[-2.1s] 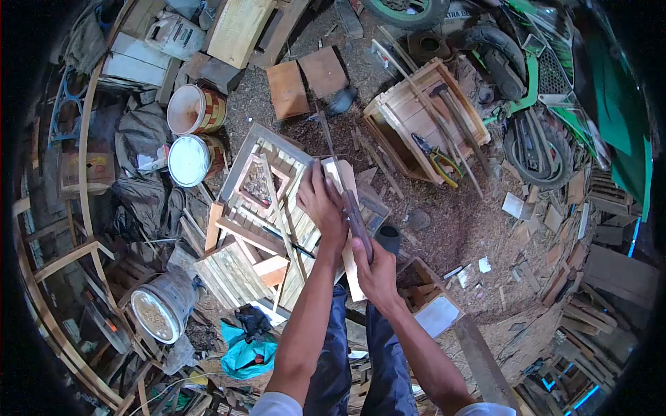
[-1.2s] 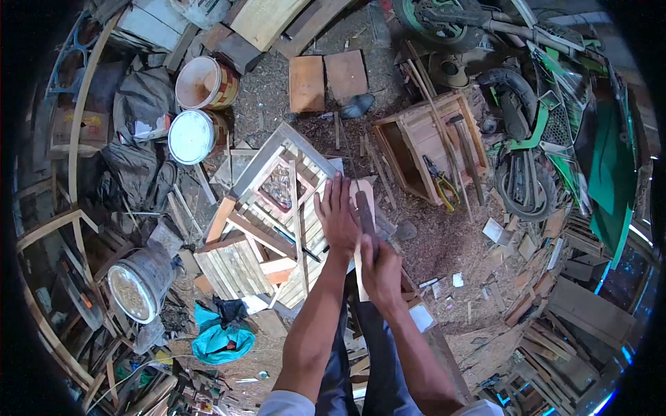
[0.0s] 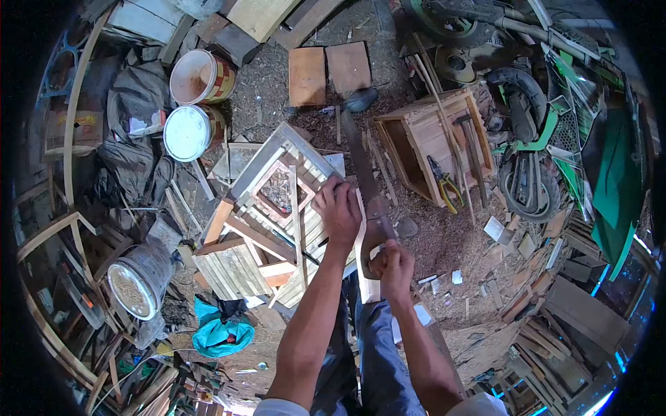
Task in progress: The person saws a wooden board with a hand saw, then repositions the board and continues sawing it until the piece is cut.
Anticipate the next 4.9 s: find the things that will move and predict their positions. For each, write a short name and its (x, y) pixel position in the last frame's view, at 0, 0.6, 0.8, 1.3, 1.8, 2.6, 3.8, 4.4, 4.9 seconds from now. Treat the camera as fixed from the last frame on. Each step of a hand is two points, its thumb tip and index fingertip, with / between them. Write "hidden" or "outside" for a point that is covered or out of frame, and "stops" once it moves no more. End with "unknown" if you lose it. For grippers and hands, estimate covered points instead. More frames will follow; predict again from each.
hand saw with dark wooden handle: (370, 193) (374, 241) (370, 241) (372, 245) (365, 213) (365, 231) (373, 262) (366, 218) (369, 242)
right hand: (384, 243)/(376, 257) (386, 295)/(387, 306) (374, 296)/(376, 308) (379, 297)/(378, 307) (367, 260)/(367, 268) (369, 282)/(367, 286) (376, 310)/(375, 328) (370, 244)/(368, 261) (374, 290)/(371, 298)

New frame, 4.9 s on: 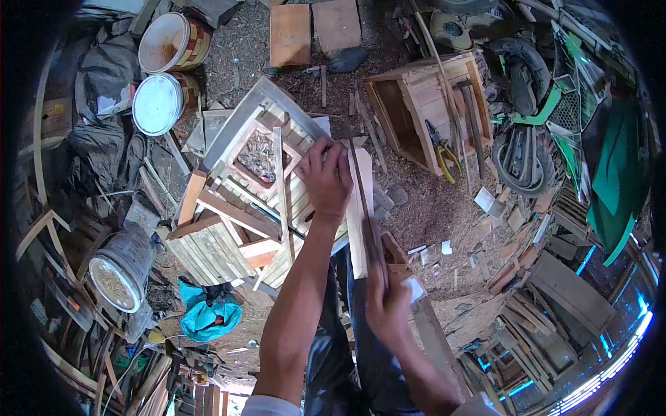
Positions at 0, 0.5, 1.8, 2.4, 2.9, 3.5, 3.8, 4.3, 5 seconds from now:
hand saw with dark wooden handle: (367, 216) (370, 227) (363, 205) (363, 196) (370, 220) (361, 189) (366, 229) (363, 201) (365, 196)
right hand: (375, 274)/(371, 282) (379, 289)/(376, 301) (369, 249)/(365, 261) (371, 238)/(367, 250) (375, 277)/(369, 284) (363, 222)/(361, 232) (370, 289)/(366, 290) (364, 249)/(364, 250) (374, 240)/(369, 252)

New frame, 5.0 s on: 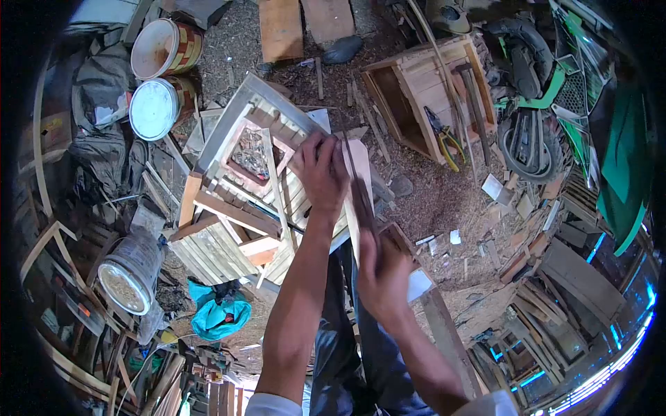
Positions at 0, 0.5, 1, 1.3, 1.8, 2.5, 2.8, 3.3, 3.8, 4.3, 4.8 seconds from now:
hand saw with dark wooden handle: (357, 189) (374, 249) (357, 185) (365, 221) (356, 180) (353, 192) (354, 182) (368, 254) (365, 226) (366, 237) (374, 246)
right hand: (367, 235)/(365, 248) (382, 306)/(376, 317) (365, 228)/(363, 244) (375, 288)/(369, 283) (363, 222)/(358, 233) (359, 247)/(358, 257) (361, 236)/(360, 253) (373, 303)/(371, 292) (370, 280)/(365, 288) (368, 300)/(369, 312) (378, 292)/(371, 303)

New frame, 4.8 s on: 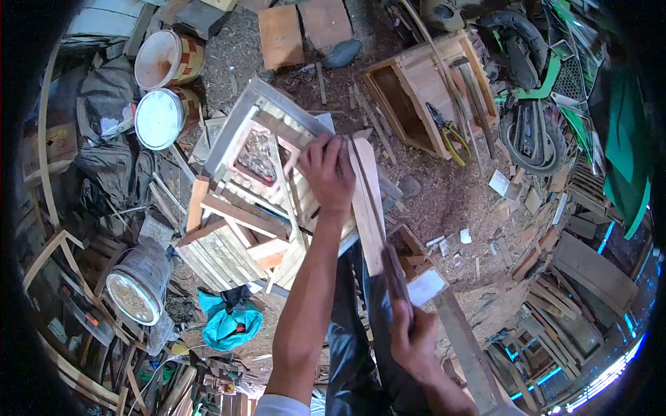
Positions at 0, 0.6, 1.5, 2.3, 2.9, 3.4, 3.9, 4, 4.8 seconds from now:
hand saw with dark wooden handle: (384, 239) (365, 183) (377, 224) (360, 186) (374, 231) (361, 182) (368, 192) (372, 192) (489, 243)
pale narrow wooden board: (366, 206) (365, 202) (368, 201) (363, 200) (363, 204) (362, 206) (366, 212) (370, 214) (460, 247)
left hand: (341, 145)/(338, 139) (342, 147)/(340, 137) (341, 150)/(339, 139) (342, 148)/(339, 136) (343, 149)/(340, 141) (345, 149)/(341, 139) (346, 151)/(342, 143) (351, 153)/(342, 143) (479, 201)/(470, 194)
right hand: (391, 286)/(384, 298) (374, 221)/(375, 247) (385, 260)/(383, 284) (368, 237)/(369, 262) (387, 300)/(386, 323) (368, 241)/(367, 264) (382, 244)/(378, 262) (387, 245)/(380, 262) (484, 290)/(462, 297)

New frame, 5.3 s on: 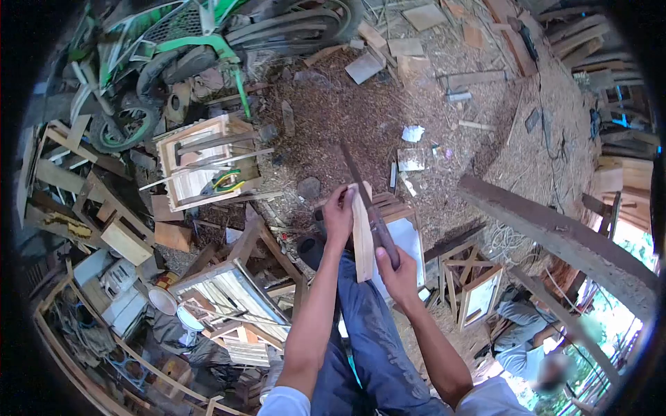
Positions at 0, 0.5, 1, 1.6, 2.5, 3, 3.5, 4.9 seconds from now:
hand saw with dark wooden handle: (370, 208) (377, 216) (369, 225) (373, 221) (377, 216) (387, 245) (380, 211) (381, 217)
pale narrow wooden board: (361, 232) (371, 237) (369, 243) (374, 238) (377, 229) stops
left hand: (351, 191)/(347, 187) (361, 212)/(358, 198) (358, 213)/(351, 203) (359, 200)/(356, 201) (350, 183)/(354, 197) stops
right hand: (380, 250)/(380, 260) (384, 248)/(387, 259) (372, 257)/(377, 265) (377, 252)/(382, 262) (379, 246)/(381, 252) (394, 281)/(393, 287) (384, 243)/(386, 252) (380, 244)/(382, 247)

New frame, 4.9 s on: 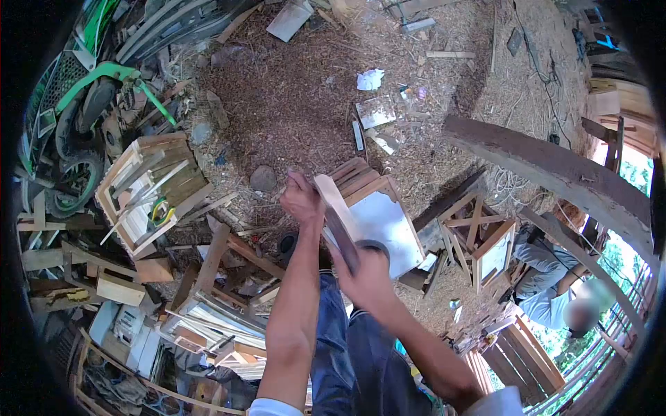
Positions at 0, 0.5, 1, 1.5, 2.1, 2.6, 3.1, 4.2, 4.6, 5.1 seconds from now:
hand saw with dark wooden handle: (330, 214) (354, 260) (325, 202) (347, 246) (329, 210) (342, 206) (342, 207) (338, 206) (353, 244) (344, 222)
left hand: (291, 169)/(303, 180) (291, 170)/(300, 181) (288, 172)/(299, 179) (290, 168)/(301, 180) (290, 170)/(301, 184) (308, 171)/(315, 182) (309, 168)/(316, 182) (300, 159)/(309, 173) (301, 157)/(310, 173) (305, 160)/(314, 177)
right hand: (336, 255)/(342, 255) (362, 305)/(365, 290) (333, 239)/(334, 227) (354, 290)/(355, 275) (343, 252)/(345, 232) (349, 251)/(353, 257) (351, 252)/(356, 256) (342, 245)/(351, 257) (365, 293)/(367, 293) (353, 270)/(361, 269)

